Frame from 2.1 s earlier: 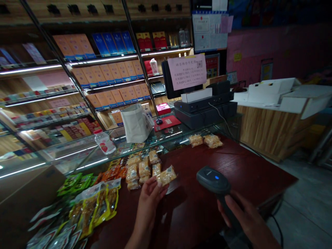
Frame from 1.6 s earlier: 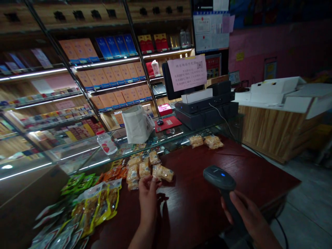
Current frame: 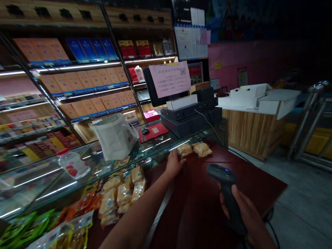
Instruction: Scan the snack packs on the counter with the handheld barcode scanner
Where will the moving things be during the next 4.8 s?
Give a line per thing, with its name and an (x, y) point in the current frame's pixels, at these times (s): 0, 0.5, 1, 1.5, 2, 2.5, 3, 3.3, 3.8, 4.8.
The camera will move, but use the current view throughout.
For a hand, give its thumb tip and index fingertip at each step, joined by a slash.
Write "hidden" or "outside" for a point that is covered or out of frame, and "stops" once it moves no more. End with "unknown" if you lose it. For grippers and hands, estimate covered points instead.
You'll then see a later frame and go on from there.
black handheld barcode scanner: (224, 179) (223, 179) (225, 183) (196, 207) (167, 233) (168, 234) (195, 206) (202, 202) (208, 197) (218, 182)
clear-wrapped golden pastry pack: (185, 149) (185, 151) (158, 200) (132, 209) (132, 211) (133, 209) (106, 192) (126, 178) (135, 172) (134, 172)
left hand: (184, 160)/(178, 150) (184, 157)/(179, 153) (155, 204)/(149, 199) (127, 221)/(128, 206) (124, 223)/(126, 206) (124, 223)/(124, 207) (102, 197)/(99, 191) (119, 180)/(117, 176) (131, 172)/(127, 169) (184, 157)/(180, 152)
right hand: (231, 185)/(220, 193) (230, 183)/(220, 197) (231, 187)/(220, 196) (203, 219)/(196, 226) outside outside (202, 217)/(199, 232) (210, 212)/(204, 228) (215, 204)/(205, 208) (225, 188)/(214, 198)

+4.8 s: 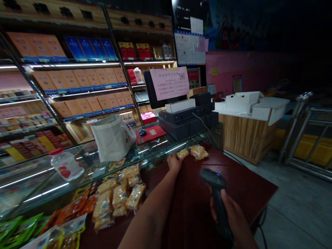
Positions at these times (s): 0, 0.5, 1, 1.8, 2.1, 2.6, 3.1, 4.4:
black handheld barcode scanner: (215, 184) (216, 187) (205, 207) (174, 239) (177, 235) (191, 219) (212, 193) (219, 184)
clear-wrapped golden pastry pack: (183, 154) (173, 187) (141, 214) (139, 218) (137, 217) (114, 193) (123, 189) (124, 191)
clear-wrapped golden pastry pack: (198, 151) (198, 151) (198, 151) (198, 151) (198, 151) (198, 151) (198, 151) (185, 164)
left hand: (181, 160)/(177, 155) (173, 192)/(163, 188) (133, 233)/(123, 216) (123, 239)/(119, 225) (122, 239)/(117, 224) (113, 199)/(105, 193) (127, 193)/(119, 181) (188, 166)/(180, 165)
right hand: (221, 190)/(210, 200) (222, 192)/(211, 200) (213, 215)/(204, 223) outside outside (199, 231)/outside (220, 201)/(209, 206) (224, 190)/(212, 189)

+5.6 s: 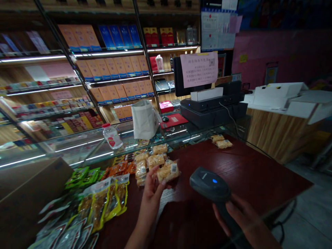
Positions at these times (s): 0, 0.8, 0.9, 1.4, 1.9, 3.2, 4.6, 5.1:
black handheld barcode scanner: (213, 188) (209, 190) (210, 190) (220, 186) (227, 185) (269, 173) (208, 186) (197, 186)
clear-wrapped golden pastry pack: (168, 172) (170, 174) (169, 173) (133, 161) (139, 160) stops
clear-wrapped golden pastry pack: (224, 144) (224, 144) (224, 144) (224, 144) (224, 144) (223, 141) hidden (163, 173)
left hand: (165, 179)/(158, 167) (166, 180)/(160, 169) (164, 179)/(157, 168) (133, 161)/(125, 165) (141, 164)/(128, 163) (222, 145)/(215, 140) unknown
right hand: (223, 198)/(215, 210) (219, 200)/(214, 215) (220, 200)/(215, 214) (230, 197)/(223, 207) (237, 193)/(229, 204) (278, 178)/(257, 181) (218, 194)/(210, 208) (204, 198)/(202, 210)

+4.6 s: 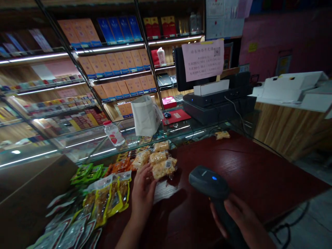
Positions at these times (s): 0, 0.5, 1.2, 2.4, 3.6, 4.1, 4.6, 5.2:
black handheld barcode scanner: (211, 187) (199, 187) (206, 185) (230, 184) hidden (253, 162) (257, 166) (207, 176)
clear-wrapped golden pastry pack: hidden (162, 172) (160, 169) (144, 162) hidden hidden hidden hidden
clear-wrapped golden pastry pack: (223, 135) (223, 135) (223, 135) (223, 135) (220, 131) (219, 134) (205, 160) (145, 180)
right hand: (222, 197)/(213, 210) (206, 201)/(204, 212) (215, 197)/(212, 211) (244, 195)/(231, 204) unknown

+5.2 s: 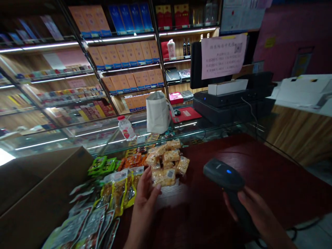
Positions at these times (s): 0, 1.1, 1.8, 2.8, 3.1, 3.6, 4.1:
black handheld barcode scanner: (226, 179) (201, 190) (231, 177) (240, 170) (243, 169) (240, 165) (250, 166)
clear-wrapped golden pastry pack: (183, 165) (183, 165) (183, 165) (184, 160) (184, 161) (205, 158) (206, 155)
clear-wrapped golden pastry pack: (164, 177) (164, 170) (156, 149) hidden hidden hidden hidden
left hand: (159, 182)/(150, 168) (159, 178)/(150, 164) (173, 149)/(163, 149) (188, 169)/(191, 163) (190, 180)/(194, 171) (199, 167)/(200, 156) (209, 166)/(208, 157)
right hand: (234, 188)/(225, 198) (210, 202)/(206, 208) (243, 186)/(234, 199) (246, 179)/(240, 191) (250, 177)/(246, 191) (245, 173)/(245, 185) (257, 175)/(258, 186)

